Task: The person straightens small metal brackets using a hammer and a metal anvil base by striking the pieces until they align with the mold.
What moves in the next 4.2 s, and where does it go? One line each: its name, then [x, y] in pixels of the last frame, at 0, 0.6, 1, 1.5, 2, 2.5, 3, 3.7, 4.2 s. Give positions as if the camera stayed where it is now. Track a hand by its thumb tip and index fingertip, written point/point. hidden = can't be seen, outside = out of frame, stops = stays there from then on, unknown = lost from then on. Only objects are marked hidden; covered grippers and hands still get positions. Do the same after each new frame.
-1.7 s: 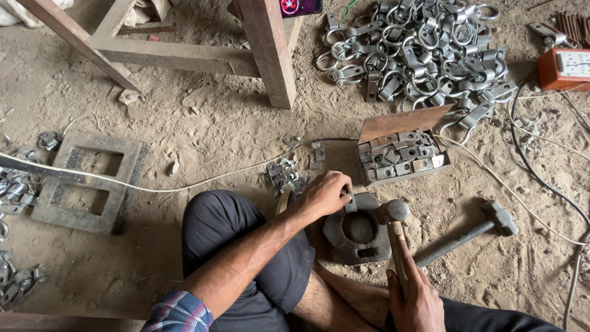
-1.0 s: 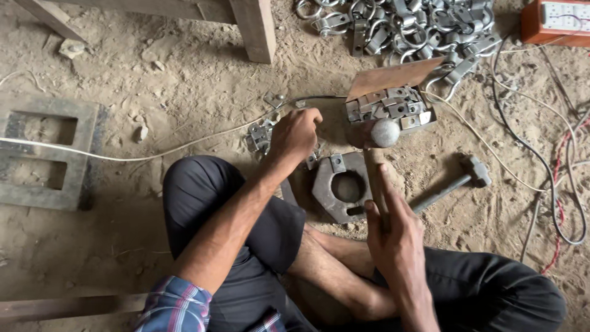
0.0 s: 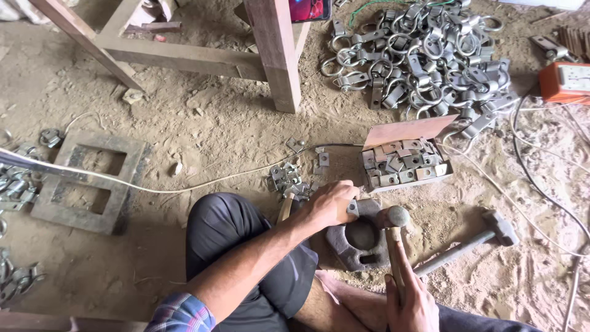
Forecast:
wooden-handled hammer: [396, 243] [396, 240] [395, 241] [396, 241] [397, 242] [396, 242] [396, 242] [397, 218] [367, 221]
left hand: [355, 215]/[352, 196] [352, 217]/[352, 194] [352, 216]/[351, 194] [354, 217]/[352, 194] [353, 218]/[351, 195] [356, 211]/[350, 189] [354, 202]/[351, 192] [330, 167]/[341, 167] [343, 185]/[350, 179]
right hand: [387, 277]/[401, 241] [387, 277]/[402, 240] [387, 277]/[402, 240] [387, 277]/[402, 240] [388, 276]/[403, 240] [388, 276]/[403, 237] [386, 276]/[402, 240] [388, 252]/[404, 219] [363, 254]/[372, 215]

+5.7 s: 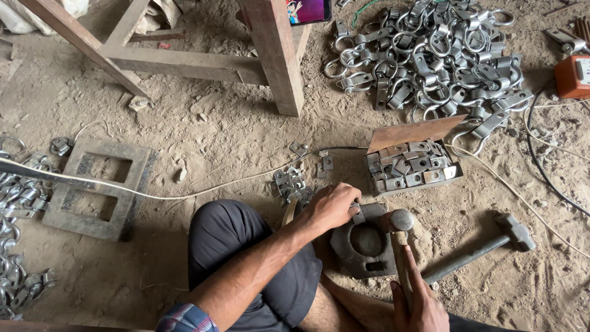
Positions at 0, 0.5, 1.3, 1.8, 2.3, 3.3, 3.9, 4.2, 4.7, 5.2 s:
wooden-handled hammer: [401, 247] [402, 247] [402, 245] [402, 247] [401, 248] [402, 248] [402, 247] [400, 247] [403, 247] [383, 222]
left hand: [358, 211]/[356, 199] [358, 208]/[355, 202] [357, 204]/[355, 201] [358, 204]/[355, 204] [357, 202]/[354, 202] [357, 202]/[355, 194] [358, 214]/[357, 194] [359, 213]/[357, 195] [348, 187]/[355, 186] [331, 175]/[344, 162]
right hand: [393, 283]/[410, 245] [391, 281]/[410, 244] [395, 283]/[411, 242] [393, 281]/[410, 244] [395, 284]/[410, 244] [396, 284]/[411, 245] [397, 283]/[412, 245] [396, 283]/[410, 244] [400, 284]/[412, 248] [382, 259]/[388, 224]

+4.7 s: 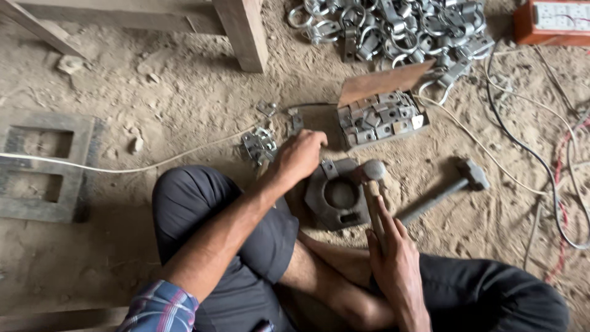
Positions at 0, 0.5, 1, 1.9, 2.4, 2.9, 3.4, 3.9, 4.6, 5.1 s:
wooden-handled hammer: [373, 196] [354, 173] [354, 184] [373, 199] [370, 196] [369, 195] [373, 194] [373, 194] [374, 196] [375, 200]
small metal bracket: [329, 170] [329, 170] [329, 170] [379, 108] hidden hidden hidden hidden hidden hidden
left hand: [316, 144]/[322, 142] [298, 132]/[311, 118] [323, 135]/[320, 121] [369, 115]/[368, 114] [390, 111]/[388, 99] [390, 137]/[409, 106] [399, 129]/[418, 89] [396, 131]/[415, 111] [380, 102]/[385, 99] [286, 128]/[280, 116]
right hand: [371, 231]/[382, 196] [354, 209]/[360, 174] [351, 219]/[360, 184] [367, 237]/[379, 201] [364, 234]/[377, 195] [364, 235]/[377, 195] [370, 233]/[381, 193] [370, 232]/[380, 193] [370, 237]/[382, 198] [370, 236]/[381, 199]

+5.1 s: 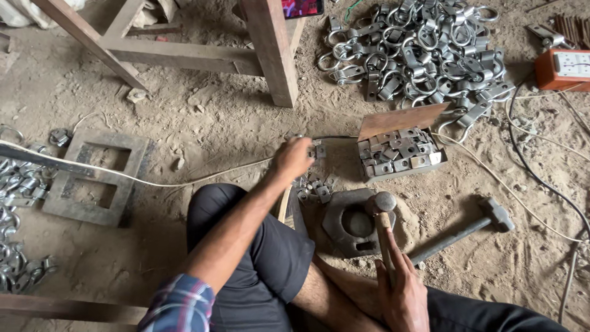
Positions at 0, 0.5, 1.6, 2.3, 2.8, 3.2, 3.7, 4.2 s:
wooden-handled hammer: [383, 228] [382, 226] [383, 223] [381, 219] [379, 221] [368, 198] [376, 212] [383, 222]
small metal bracket: [320, 151] hidden [322, 153] [345, 179] [349, 191] [349, 191] [349, 191] [348, 183]
left hand: [311, 159]/[307, 149] [316, 158]/[316, 156] [322, 159]/[322, 155] [347, 183]/[346, 176] [340, 172]/[347, 170] [323, 156]/[332, 125] [345, 174]/[350, 169] [348, 194]/[349, 182]
right hand: [378, 262]/[390, 227] [376, 261]/[388, 225] [378, 260]/[390, 224] [377, 257]/[388, 219] [372, 250]/[384, 218] [363, 231]/[372, 198] [370, 234]/[379, 203] [376, 257]/[388, 225]

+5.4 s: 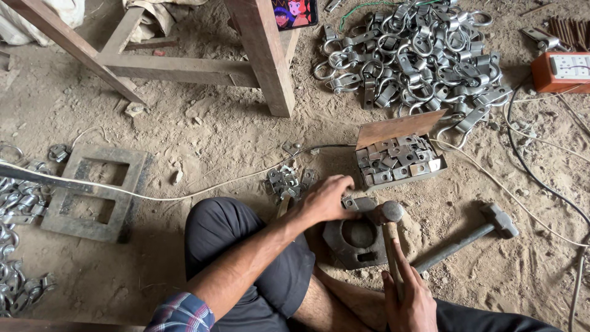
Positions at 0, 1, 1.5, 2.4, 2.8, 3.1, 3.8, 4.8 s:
wooden-handled hammer: [391, 237] [389, 237] [401, 230] [373, 226] [397, 236] [400, 236] [396, 237] [393, 237]
left hand: [358, 216]/[350, 190] [352, 220]/[352, 190] [336, 172]/[335, 166] [348, 197]/[350, 193] [353, 208]/[349, 196] [353, 203]/[350, 197] [352, 202]/[349, 197] [347, 190]/[345, 188]
right hand: [385, 275]/[398, 240] [382, 276]/[396, 240] [392, 263]/[404, 231] [375, 263]/[382, 225] [389, 271]/[404, 237] [389, 271]/[405, 236] [387, 273]/[403, 239] [384, 274]/[401, 243]

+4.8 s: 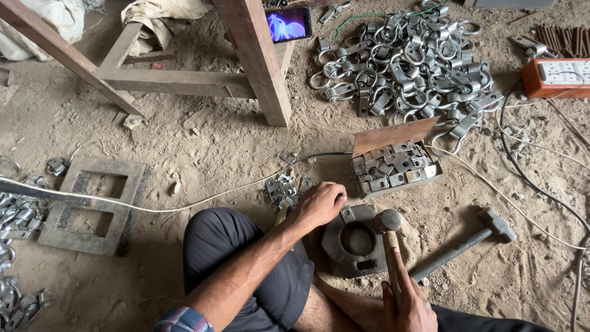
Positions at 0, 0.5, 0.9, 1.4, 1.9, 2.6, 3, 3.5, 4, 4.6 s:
left hand: [344, 199]/[342, 196] [344, 198]/[343, 197] [345, 198]/[343, 197] [344, 196]/[343, 198] [348, 205]/[344, 201] [348, 212]/[345, 205] [348, 211]/[345, 205] [348, 213]/[343, 205] [330, 200]/[342, 199] [323, 187]/[345, 178]

